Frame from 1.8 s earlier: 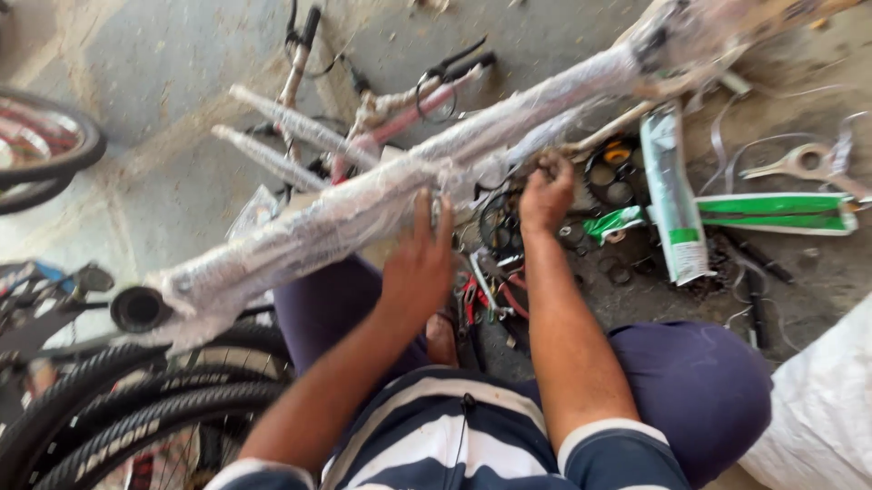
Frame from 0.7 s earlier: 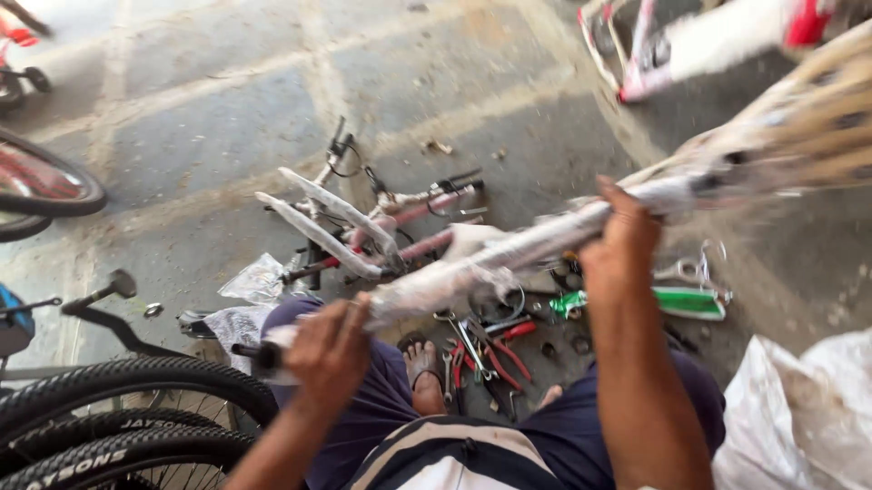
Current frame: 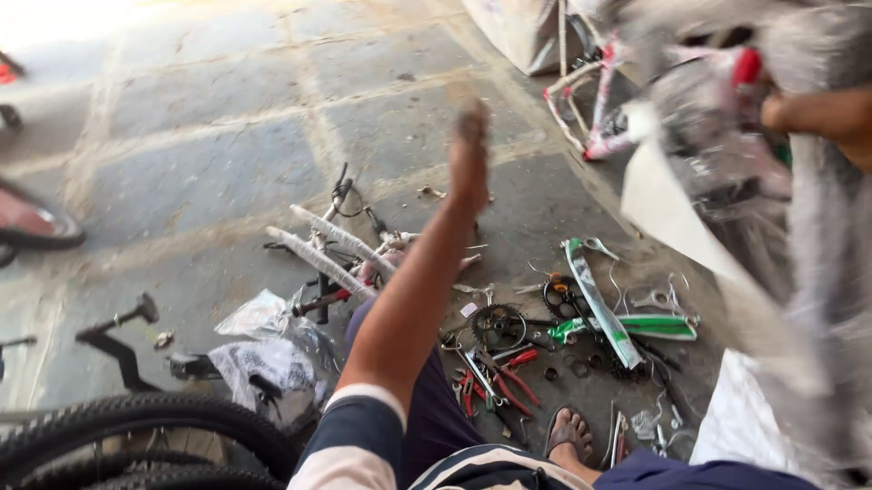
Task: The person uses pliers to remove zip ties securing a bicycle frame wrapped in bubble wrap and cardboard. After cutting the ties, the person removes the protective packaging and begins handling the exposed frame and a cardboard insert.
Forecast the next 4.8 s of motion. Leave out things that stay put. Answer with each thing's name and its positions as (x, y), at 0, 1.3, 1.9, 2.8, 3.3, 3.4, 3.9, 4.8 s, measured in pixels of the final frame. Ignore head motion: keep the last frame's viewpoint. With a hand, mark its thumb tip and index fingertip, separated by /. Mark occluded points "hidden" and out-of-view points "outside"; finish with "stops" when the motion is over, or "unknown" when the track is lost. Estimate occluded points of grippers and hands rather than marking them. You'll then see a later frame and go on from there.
wrapped bicycle frame with cardboard-covered carrier: (777, 177) (518, 244) (516, 231) (509, 234) (512, 235) (512, 233) (515, 229) (517, 228)
left hand: (470, 117)/(472, 106) (484, 292)/(482, 301) (515, 220)/(522, 214) (488, 200)/(493, 207) (495, 199)/(505, 209) (497, 200)/(504, 208) (504, 220)/(497, 225) (518, 235)/(506, 211)
right hand: (727, 130)/(746, 62) (566, 230)/(563, 231) (532, 232)/(527, 225) (519, 245)/(521, 211) (523, 246)/(518, 210) (523, 246)/(518, 210) (525, 238)/(520, 208) (531, 206)/(525, 206)

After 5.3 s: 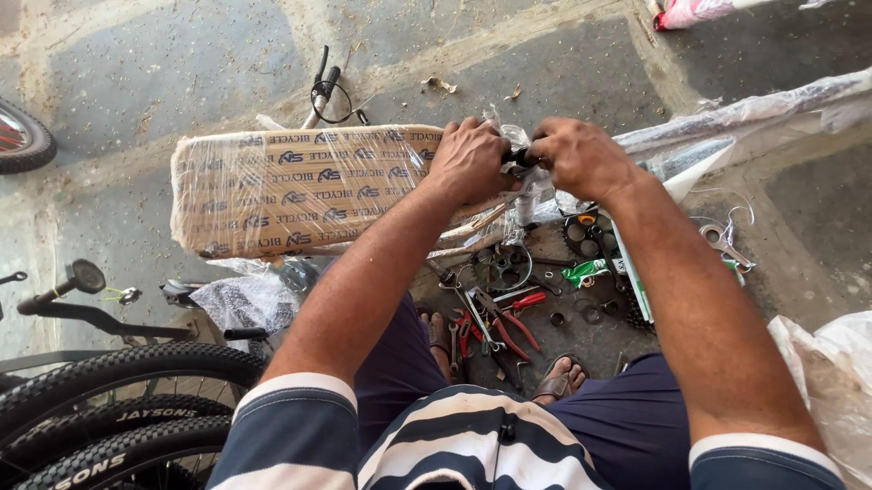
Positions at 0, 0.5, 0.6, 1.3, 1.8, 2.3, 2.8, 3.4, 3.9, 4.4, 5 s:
wrapped bicycle frame with cardboard-covered carrier: (518, 180) (517, 186) (518, 180) (525, 183) (536, 183) (656, 242) stops
small silver clamp bolt: hidden hidden hidden hidden (651, 414) (645, 348) (550, 294) hidden hidden hidden hidden
left hand: (520, 192)/(500, 165) (523, 183)/(530, 153) (528, 185)/(533, 143) (514, 177)/(499, 168) (504, 188)/(505, 142) (578, 361)/(603, 319) (539, 302)/(549, 284) (537, 319)/(552, 313) (547, 322)/(556, 312) (547, 301)/(545, 297) (548, 310)/(535, 305)
right hand: (554, 156)/(531, 160) (535, 182)/(536, 180) (539, 189)/(538, 177) (678, 385)/(684, 390) (645, 428)/(654, 426) (656, 365)/(663, 357) (563, 306)/(561, 294) (603, 308)/(597, 296) (604, 311)/(593, 295) (596, 308)/(586, 296) (587, 317)/(582, 299)

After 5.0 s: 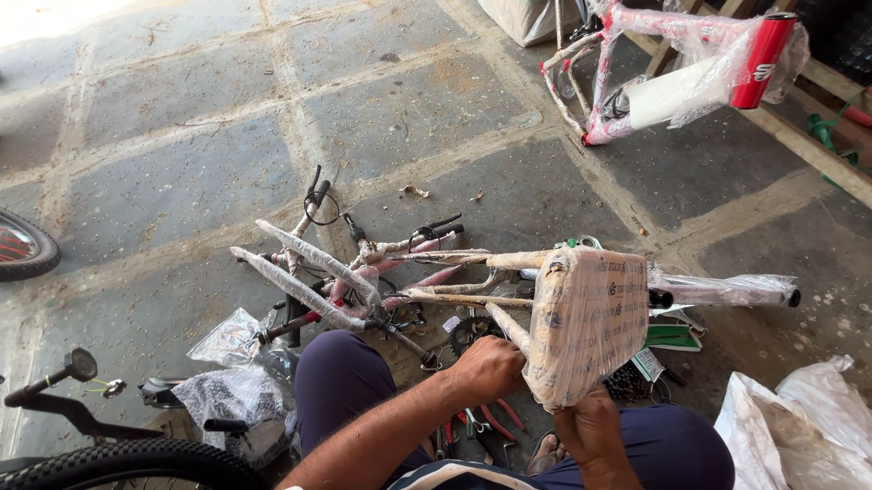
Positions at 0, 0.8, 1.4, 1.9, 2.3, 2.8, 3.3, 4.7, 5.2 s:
wrapped bicycle frame with cardboard-covered carrier: (599, 297) (599, 297) (599, 297) (592, 279) (575, 258) (574, 261) (444, 275) (476, 254) (494, 265)
small silver clamp bolt: hidden hidden hidden (688, 360) (639, 308) (676, 283) (556, 257) (518, 247) (518, 250)
left hand: (526, 377)/(513, 373) (516, 375)/(509, 374) (504, 362)/(514, 365) (474, 295)/(467, 288) (481, 255)/(468, 222) (472, 196)/(452, 177) (296, 211)/(256, 180) (376, 177)/(338, 153) (503, 300)/(508, 269)
right hand: (565, 383)/(558, 366) (559, 381)/(549, 366) (549, 394)/(535, 375) (703, 353)/(689, 352) (651, 294)/(655, 291) (685, 277)/(684, 271) (552, 249)/(561, 250) (517, 230)/(519, 236) (525, 228)/(523, 236)

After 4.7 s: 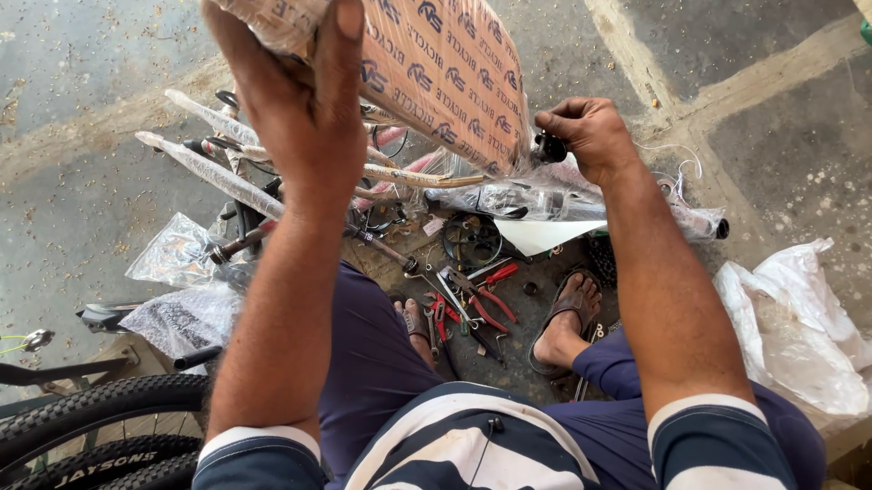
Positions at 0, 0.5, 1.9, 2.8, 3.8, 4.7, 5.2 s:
small silver clamp bolt: (540, 139) (537, 142) hidden (514, 144) (516, 149) (507, 149) (522, 147)
left hand: (366, 41)/outside (514, 205)/(524, 167) (527, 123)/(528, 115) (528, 127)/(532, 123) (514, 130)/(522, 132) (516, 131)/(520, 132) (517, 131)/(523, 122)
right hand: (540, 116)/(542, 123) (551, 112)/(545, 123) (528, 167)/(541, 134) (539, 230)/(540, 217) (522, 163)/(520, 167) (517, 166)/(539, 153) (532, 191)/(533, 185)

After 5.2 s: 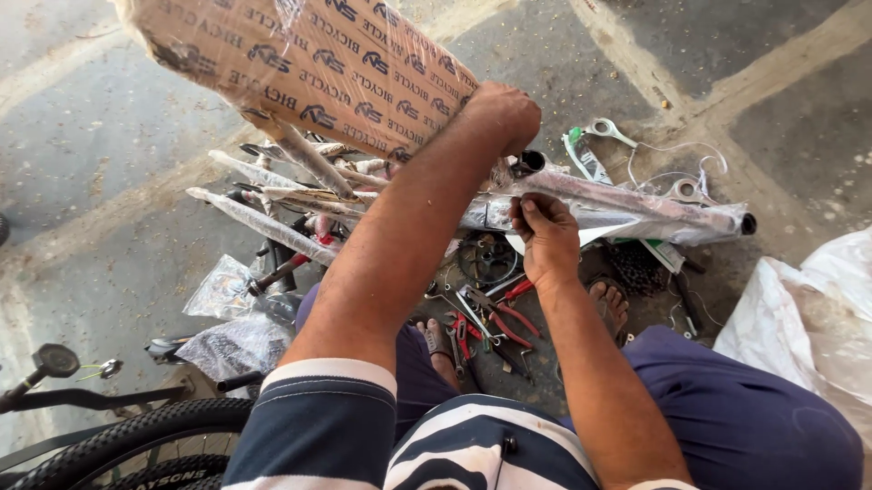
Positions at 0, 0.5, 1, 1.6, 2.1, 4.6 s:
wrapped bicycle frame with cardboard-covered carrier: (501, 177) (511, 180) (515, 181) (517, 180) (514, 181) (527, 207)
right hand: (527, 201)/(528, 195) (521, 176)/(529, 180) (533, 209)/(544, 202) (518, 184)/(530, 178) (518, 177)/(518, 183) (509, 322)/(513, 311)

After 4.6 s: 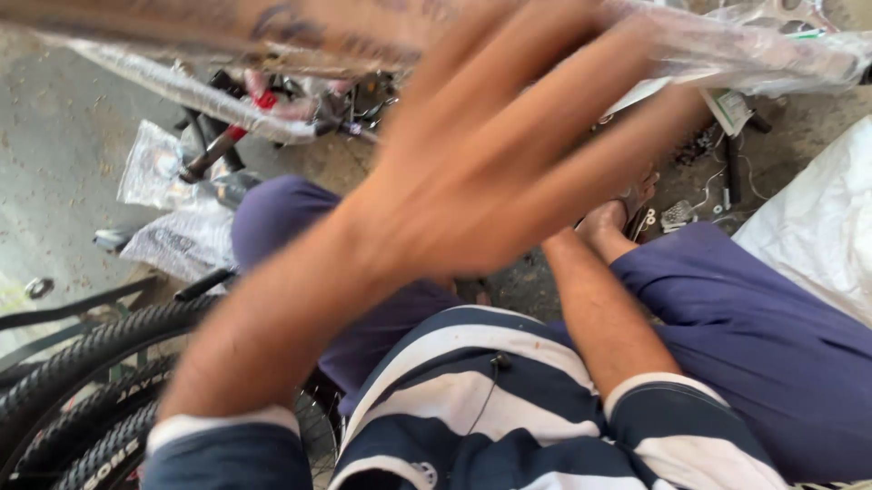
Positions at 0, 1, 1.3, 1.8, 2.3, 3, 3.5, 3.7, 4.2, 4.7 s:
wrapped bicycle frame with cardboard-covered carrier: (545, 34) (435, 74) (398, 77) (481, 51) outside (522, 29) (522, 29) (522, 29) (522, 29) outside
flat silver spanner: hidden (448, 198) (448, 198) (432, 210) (430, 247) (458, 294) (369, 170) (340, 116) (450, 207) hidden
L-shaped socket wrench: hidden (500, 163) (500, 163) (500, 163) (500, 163) (500, 163) (519, 153) (530, 148) (554, 134) outside
right hand: (507, 194)/(513, 180) (557, 197)/(549, 190) (544, 222)/(537, 215) (496, 226)/(485, 201) (512, 236)/(504, 208) (519, 250)/(509, 241) (495, 178)/(499, 147) (497, 169)/(503, 163) (540, 141)/(538, 143) (563, 16)/(584, 14)

